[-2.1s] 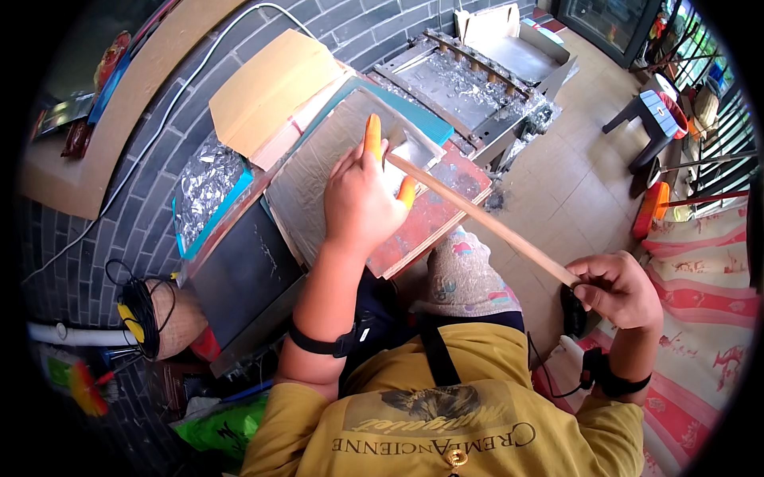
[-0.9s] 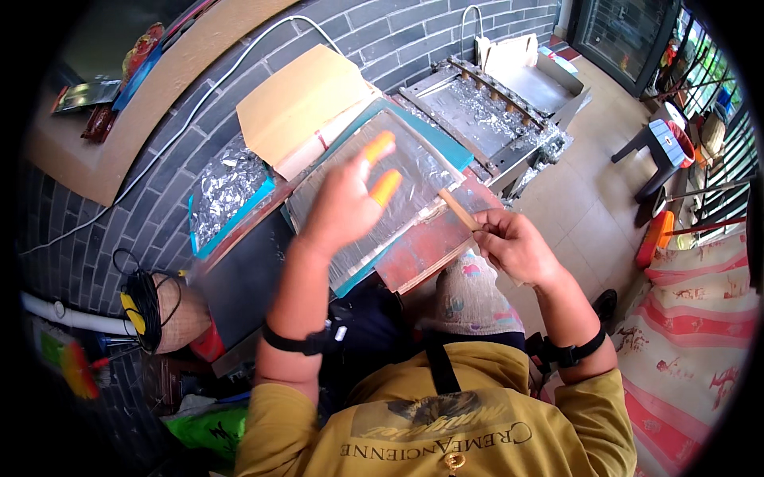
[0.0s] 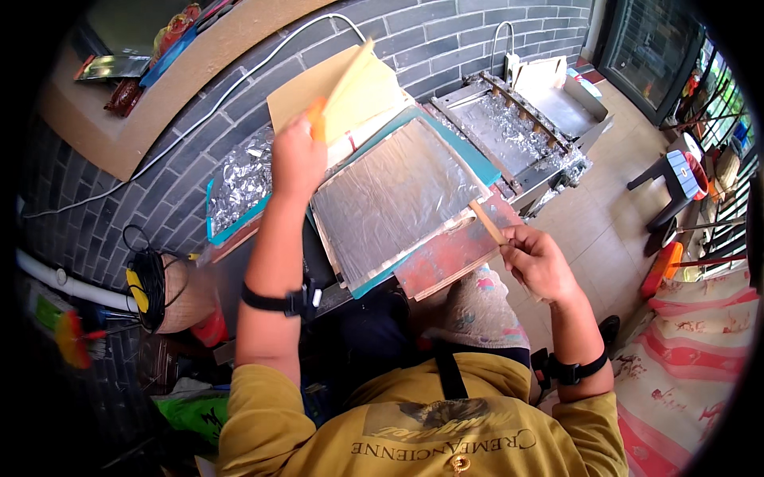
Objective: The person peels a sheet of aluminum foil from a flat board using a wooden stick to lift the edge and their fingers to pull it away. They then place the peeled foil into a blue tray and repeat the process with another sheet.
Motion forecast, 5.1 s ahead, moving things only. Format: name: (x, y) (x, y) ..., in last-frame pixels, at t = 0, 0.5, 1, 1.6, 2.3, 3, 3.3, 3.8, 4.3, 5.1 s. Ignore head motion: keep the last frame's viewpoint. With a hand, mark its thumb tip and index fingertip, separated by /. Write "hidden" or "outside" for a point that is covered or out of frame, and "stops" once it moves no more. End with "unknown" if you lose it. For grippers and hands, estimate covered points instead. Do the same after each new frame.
wooden stick: (486, 221) (482, 225) (484, 224) (447, 235) (480, 224) (418, 205) (429, 187) (438, 189) (407, 224) (385, 172)
yellow paper sheet: (343, 86) (394, 190) (397, 191) (383, 231) (357, 263) (359, 266) (356, 270) (353, 275) hidden hidden
aluminum foil sheet: (396, 200) (396, 200) (407, 186) (417, 174) (351, 211) (338, 211) (329, 217) (313, 227) (250, 280) (284, 211)
left hand: (315, 124)/(315, 114) (384, 248)/(387, 223) (397, 245)/(394, 222) (380, 156)/(386, 154) (293, 194)/(297, 181) (292, 194)/(298, 181) unknown
right hand: (503, 250)/(496, 243) (501, 252)/(492, 252) (501, 250)/(493, 241) (500, 286)/(495, 276) (541, 294)/(532, 281) (458, 259)/(449, 253) (468, 245)/(458, 242) (487, 254)/(477, 247) (468, 283)/(457, 271) (404, 231)/(374, 222)

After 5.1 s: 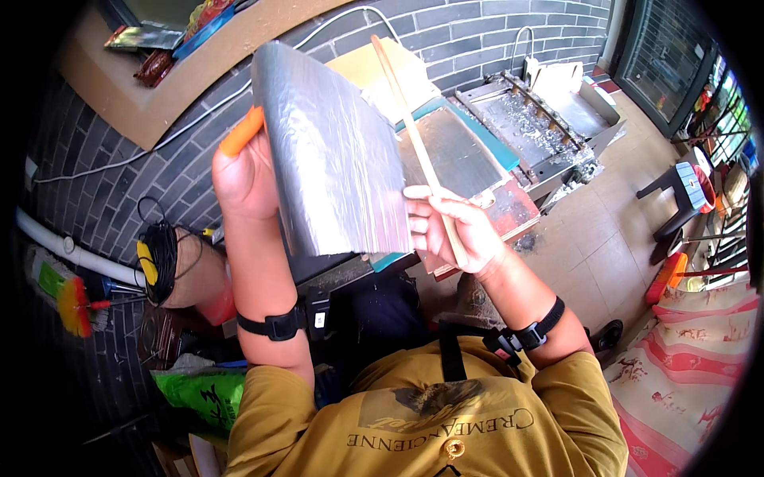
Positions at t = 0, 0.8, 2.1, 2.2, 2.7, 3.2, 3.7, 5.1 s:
wooden stick: (419, 145) (441, 88) (404, 208) (403, 205) (391, 212) (427, 204) (462, 191) (470, 164)
aluminum foil sheet: (334, 161) (422, 189) stops
left hand: (249, 119)/(275, 96) (360, 197)/(344, 189) (342, 186)/(330, 160) (343, 186)/(331, 161) (340, 165)/(343, 169) (324, 169)/(317, 166) (316, 173)/(305, 166) (361, 219)/(351, 202)
right hand: (433, 200)/(405, 191) (487, 143)/(479, 144) (457, 254)/(447, 244) (456, 253)/(446, 241) (453, 265)/(438, 248) (487, 266)/(477, 251) (516, 258)/(507, 242) (510, 245)/(503, 239)

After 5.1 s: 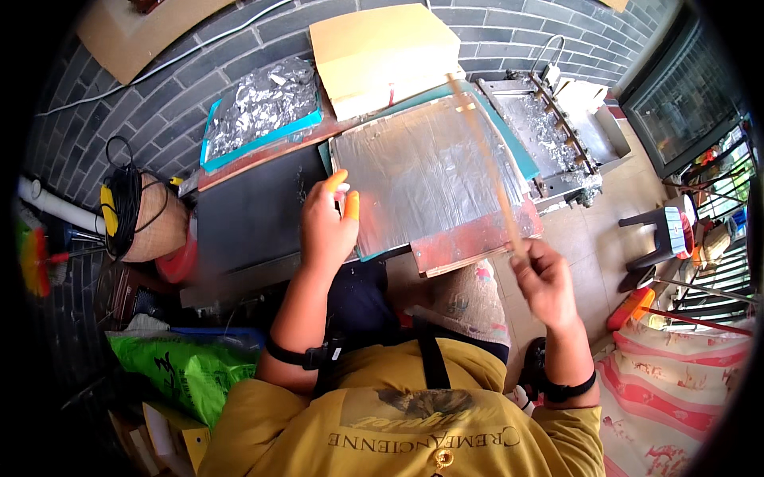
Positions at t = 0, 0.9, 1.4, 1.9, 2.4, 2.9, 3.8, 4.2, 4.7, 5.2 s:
wooden stick: (489, 165) (509, 123) (507, 119) (476, 179) (422, 199) (414, 198) (428, 212) (519, 239) (559, 260) (534, 280)
left hand: (353, 197)/(344, 176) (351, 228)/(348, 218) (359, 162)/(333, 141) (345, 164)/(321, 148) (343, 166)/(320, 145) (345, 146)/(332, 117) (353, 145)/(349, 114) (469, 206)/(462, 168) (480, 222)/(474, 177) (483, 221)/(473, 176)
right hand: (514, 260)/(507, 252) (523, 194)/(512, 182) (520, 191)/(511, 179) (512, 260)/(503, 248) (471, 273)/(457, 259) (459, 270)/(449, 256) (480, 296)/(475, 274) (539, 331)/(540, 312) (575, 359)/(573, 338) (566, 370)/(565, 351)

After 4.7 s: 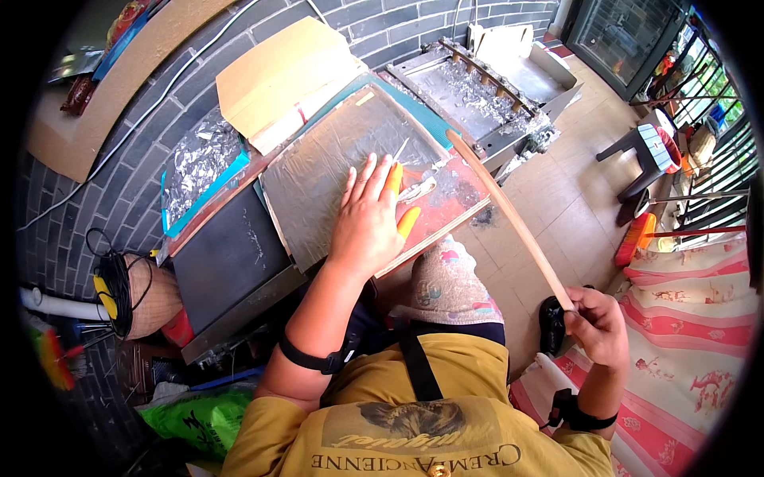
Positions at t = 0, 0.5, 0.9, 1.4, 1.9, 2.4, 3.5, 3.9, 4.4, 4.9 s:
wooden stick: (514, 218) (495, 248) (488, 239) (491, 241) (462, 218) (454, 214) (449, 195) (454, 191) (453, 197) (454, 200)
yellow paper sheet: (284, 75) (284, 75) (284, 75) (284, 75) (284, 75) (284, 75) (284, 75) (284, 75) (285, 70) (288, 47)
aluminum foil sheet: hidden hidden (408, 159) (394, 163) (404, 161) (352, 165) stops
left hand: (414, 207)/(393, 165) (415, 205)/(391, 164) (416, 171)/(381, 126) (381, 154)/(345, 112) (395, 155)/(361, 108) (337, 180)/(302, 148) (344, 189)/(307, 156) (333, 170)/(308, 138) (267, 87)/(261, 66) (259, 91)/(263, 72)
right hand: (566, 321)/(558, 298) (561, 334)/(553, 314) (556, 324)/(546, 303) (560, 324)/(549, 304) (527, 295)/(512, 275) (498, 260)/(482, 251) (462, 219)/(451, 208) (470, 219)/(462, 209) (476, 231)/(467, 220) (480, 237)/(471, 226)

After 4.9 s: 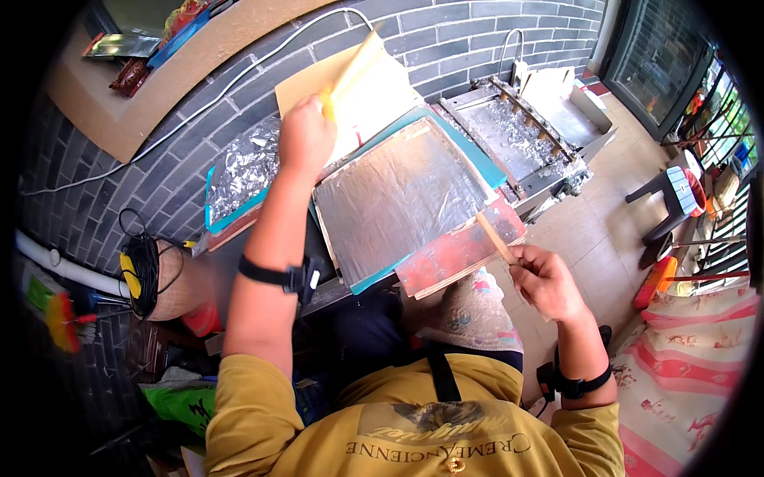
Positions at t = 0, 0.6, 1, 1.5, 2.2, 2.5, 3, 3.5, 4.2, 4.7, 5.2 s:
wooden stick: (494, 236) (493, 238) (494, 237) (452, 228) (459, 218) (456, 218) (439, 213) (435, 209) (435, 201) (321, 303) (332, 258)
yellow paper sheet: (352, 72) (392, 189) (395, 191) (394, 231) (369, 257) (365, 265) (362, 269) (358, 273) (317, 256) (318, 259) hidden
aluminum foil sheet: (401, 200) (401, 200) (401, 200) (426, 174) (375, 199) (354, 208) (325, 221) (298, 239) (256, 273) (248, 274) (242, 275)
left hand: (323, 111)/(327, 92) (392, 251)/(395, 226) (403, 248)/(398, 226) (397, 160)/(401, 156) (345, 175)/(350, 165) (318, 188)/(324, 175) (285, 209)/(293, 194) (252, 232)/(260, 219) (224, 270)/(226, 260) stops
right hand: (514, 272)/(506, 261) (512, 271)/(502, 263) (513, 273)/(505, 266) (512, 301)/(502, 287) (513, 287)/(501, 277) (507, 283)/(497, 269) (494, 277)/(485, 271) (491, 271)/(481, 265) (497, 261)/(483, 248) (396, 319)/(381, 311) (404, 287)/(395, 280)

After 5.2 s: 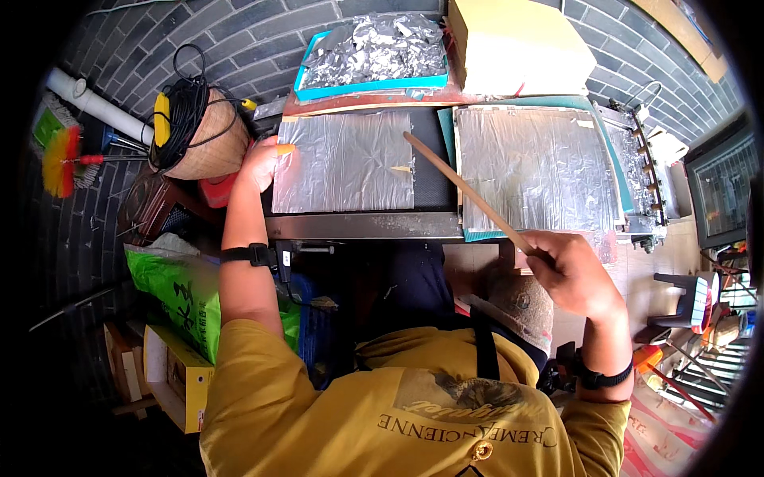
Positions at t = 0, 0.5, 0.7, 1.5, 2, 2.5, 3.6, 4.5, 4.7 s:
wooden stick: (469, 193) (469, 231) (487, 226) (552, 157) (539, 168) (543, 171) (550, 168) (555, 169) (557, 174)
aluminum foil sheet: (345, 162) (363, 151) stops
small foil scrap: hidden hidden hidden hidden hidden (465, 183) (481, 184) (444, 172) (401, 170)
left hand: (291, 146)/(296, 143) (277, 141)/(269, 130) (354, 163)/(349, 142) (461, 187)/(454, 149) (453, 185)/(452, 150) (459, 192)/(466, 155) (471, 190)/(467, 159) (435, 173)/(422, 141) (392, 168)/(376, 140)
right hand: (537, 261)/(526, 249) (537, 298)/(527, 278) (555, 308)/(545, 286) (625, 154)/(632, 155) (609, 148)/(617, 148) (612, 151)/(620, 151) (617, 156)/(626, 160) (623, 163)/(631, 166) (632, 172)/(640, 176)

